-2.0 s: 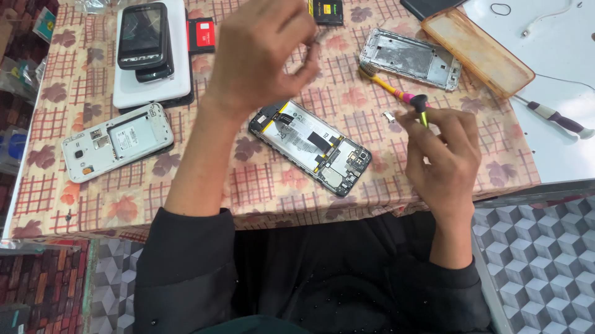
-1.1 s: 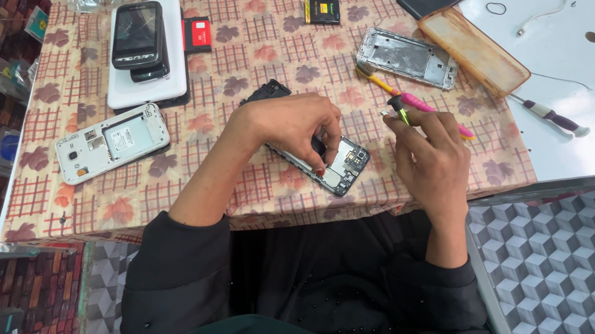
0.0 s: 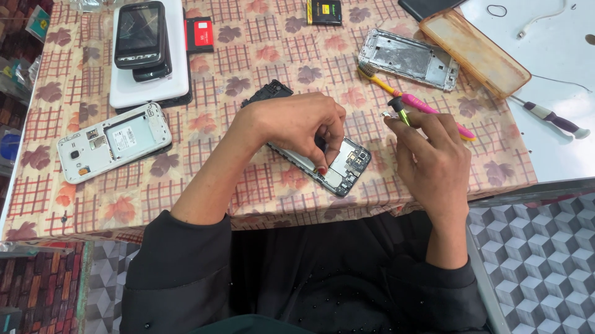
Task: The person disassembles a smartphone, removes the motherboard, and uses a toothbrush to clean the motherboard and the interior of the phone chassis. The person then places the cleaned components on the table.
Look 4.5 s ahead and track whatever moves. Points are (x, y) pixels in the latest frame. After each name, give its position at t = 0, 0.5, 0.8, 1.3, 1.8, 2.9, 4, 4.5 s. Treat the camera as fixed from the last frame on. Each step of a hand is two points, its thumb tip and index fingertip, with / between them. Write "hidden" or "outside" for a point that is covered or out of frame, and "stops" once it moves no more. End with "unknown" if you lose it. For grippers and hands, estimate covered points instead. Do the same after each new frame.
opened smartphone chassis with white battery: (309, 156) (309, 162) (308, 162) (309, 163) (308, 164) (302, 167) (306, 151) (306, 151)
phone motherboard with silver shields: (345, 167) (342, 165) (341, 169) (341, 170) (337, 173) (327, 184) (347, 88) (331, 88)
left hand: (319, 171)/(326, 160) (342, 180)/(361, 150) (352, 170)/(355, 154) (353, 162)/(359, 155) (350, 163)/(350, 155) (341, 181)/(344, 171) (338, 73)/(341, 70) (301, 95)/(283, 53)

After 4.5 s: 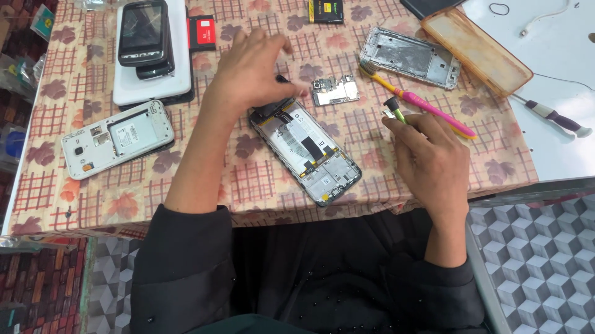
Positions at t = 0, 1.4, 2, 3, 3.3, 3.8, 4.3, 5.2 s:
opened smartphone chassis with white battery: (306, 150) (304, 152) (305, 156) (325, 149) (324, 146) (322, 145) (326, 147) (327, 147)
black and green screwdriver: (399, 115) (396, 119) (393, 125) (440, 133) (439, 128) (438, 131) (410, 161) (405, 158)
left hand: (301, 94)/(284, 53) (253, 147)/(297, 108) (280, 180)/(264, 142) (348, 212)/(310, 165) (337, 206)/(309, 164) (328, 207)/(327, 172) (339, 206)/(334, 174) (326, 210)/(332, 178)
right hand: (398, 135)/(388, 120) (396, 138)/(386, 124) (396, 144)/(382, 130) (431, 136)/(464, 128) (427, 138)/(483, 111) (426, 137)/(493, 113) (390, 163)/(453, 140) (383, 163)/(440, 138)

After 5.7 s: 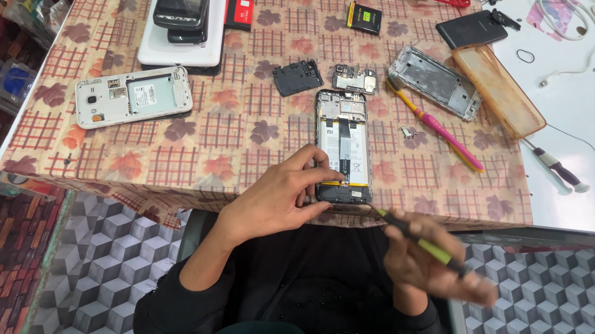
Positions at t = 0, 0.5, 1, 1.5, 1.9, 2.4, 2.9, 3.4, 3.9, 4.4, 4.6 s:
black and green screwdriver: (423, 243) (380, 252) (380, 245) (372, 243) (371, 242) (370, 243) (444, 253) (387, 187) (384, 163) (384, 164) (364, 160)
left hand: (325, 209)/(340, 180) (332, 209)/(337, 181) (327, 211)/(337, 183) (328, 208)/(340, 183) (328, 209)/(342, 183) (330, 210)/(340, 184) (337, 208)/(337, 184) stops
right hand: (393, 229)/(472, 269) (374, 246)/(399, 256) (375, 242)/(391, 252) (375, 250)/(373, 250) (377, 250)/(370, 248) (372, 251)/(369, 252) (430, 242)/(500, 241) (356, 170)/(401, 153) (355, 171)/(412, 125) (358, 164)/(412, 140) (345, 174)/(389, 139)

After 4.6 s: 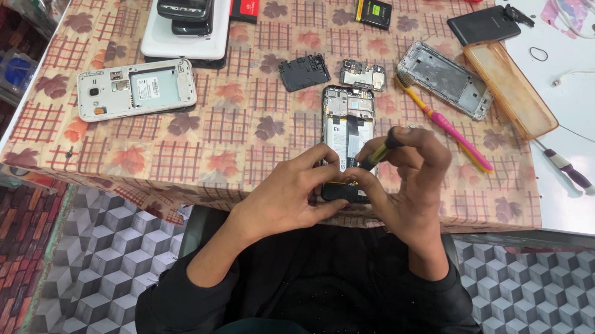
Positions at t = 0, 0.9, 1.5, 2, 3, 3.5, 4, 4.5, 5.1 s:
black and green screwdriver: (374, 158) (385, 152) (383, 154) (386, 152) (379, 160) (371, 162) (380, 165) (381, 161) (375, 166)
left hand: (344, 206)/(343, 177) (345, 208)/(346, 181) (340, 208)/(345, 177) (343, 208)/(345, 178) (320, 206)/(329, 173) (325, 207)/(331, 175) (328, 208)/(333, 175) (336, 204)/(325, 175) (336, 204)/(325, 179)
right hand: (353, 172)/(401, 137) (371, 159)/(418, 121) (347, 159)/(413, 130) (352, 156)/(422, 127) (381, 166)/(413, 137) (363, 170)/(405, 136) (368, 175)/(412, 141) (361, 181)/(416, 141) (356, 185)/(407, 146)

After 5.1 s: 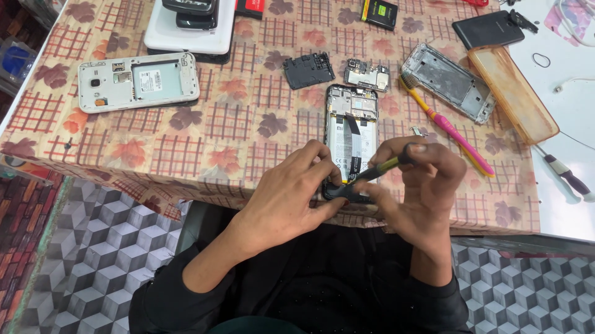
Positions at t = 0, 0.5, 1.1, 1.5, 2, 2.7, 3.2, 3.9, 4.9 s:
black and green screwdriver: (381, 168) (385, 169) (387, 174) (409, 206) (383, 256) (376, 253) (370, 249) (419, 187) (373, 155)
right hand: (360, 186)/(415, 149) (361, 189)/(421, 150) (367, 192)/(420, 162) (392, 200)/(464, 218) (368, 239)/(417, 290) (363, 243)/(383, 260) (356, 243)/(378, 256) (399, 183)/(473, 173) (374, 167)/(416, 131)

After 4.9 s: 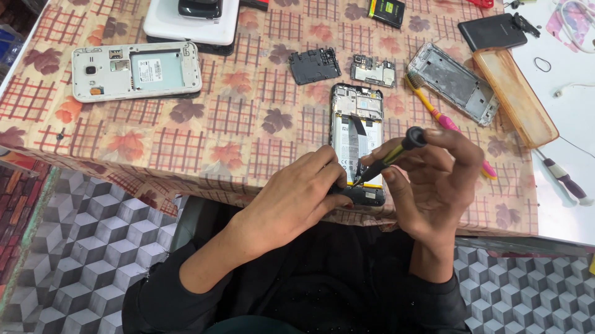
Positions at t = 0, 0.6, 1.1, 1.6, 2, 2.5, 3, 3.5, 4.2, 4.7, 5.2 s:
black and green screwdriver: (386, 160) (382, 165) (391, 168) (393, 167) (394, 162) (402, 163) (433, 223) (404, 268) (372, 249) (366, 238) (367, 235)
left hand: (347, 204)/(336, 182) (348, 205)/(338, 183) (346, 207)/(340, 182) (347, 208)/(336, 186) (348, 205)/(338, 181) (348, 205)/(338, 180) (344, 193)/(341, 183) (345, 208)/(343, 186) (335, 204)/(342, 188) (326, 196)/(334, 182) (326, 191)/(324, 190)
right hand: (386, 172)/(433, 137) (369, 185)/(419, 144) (382, 169)/(437, 142) (391, 174)/(435, 145) (398, 169)/(446, 142) (396, 171)/(454, 144) (449, 248)/(506, 233) (394, 262)/(453, 292) (359, 251)/(375, 272) (360, 241)/(363, 244) (366, 240)/(368, 244)

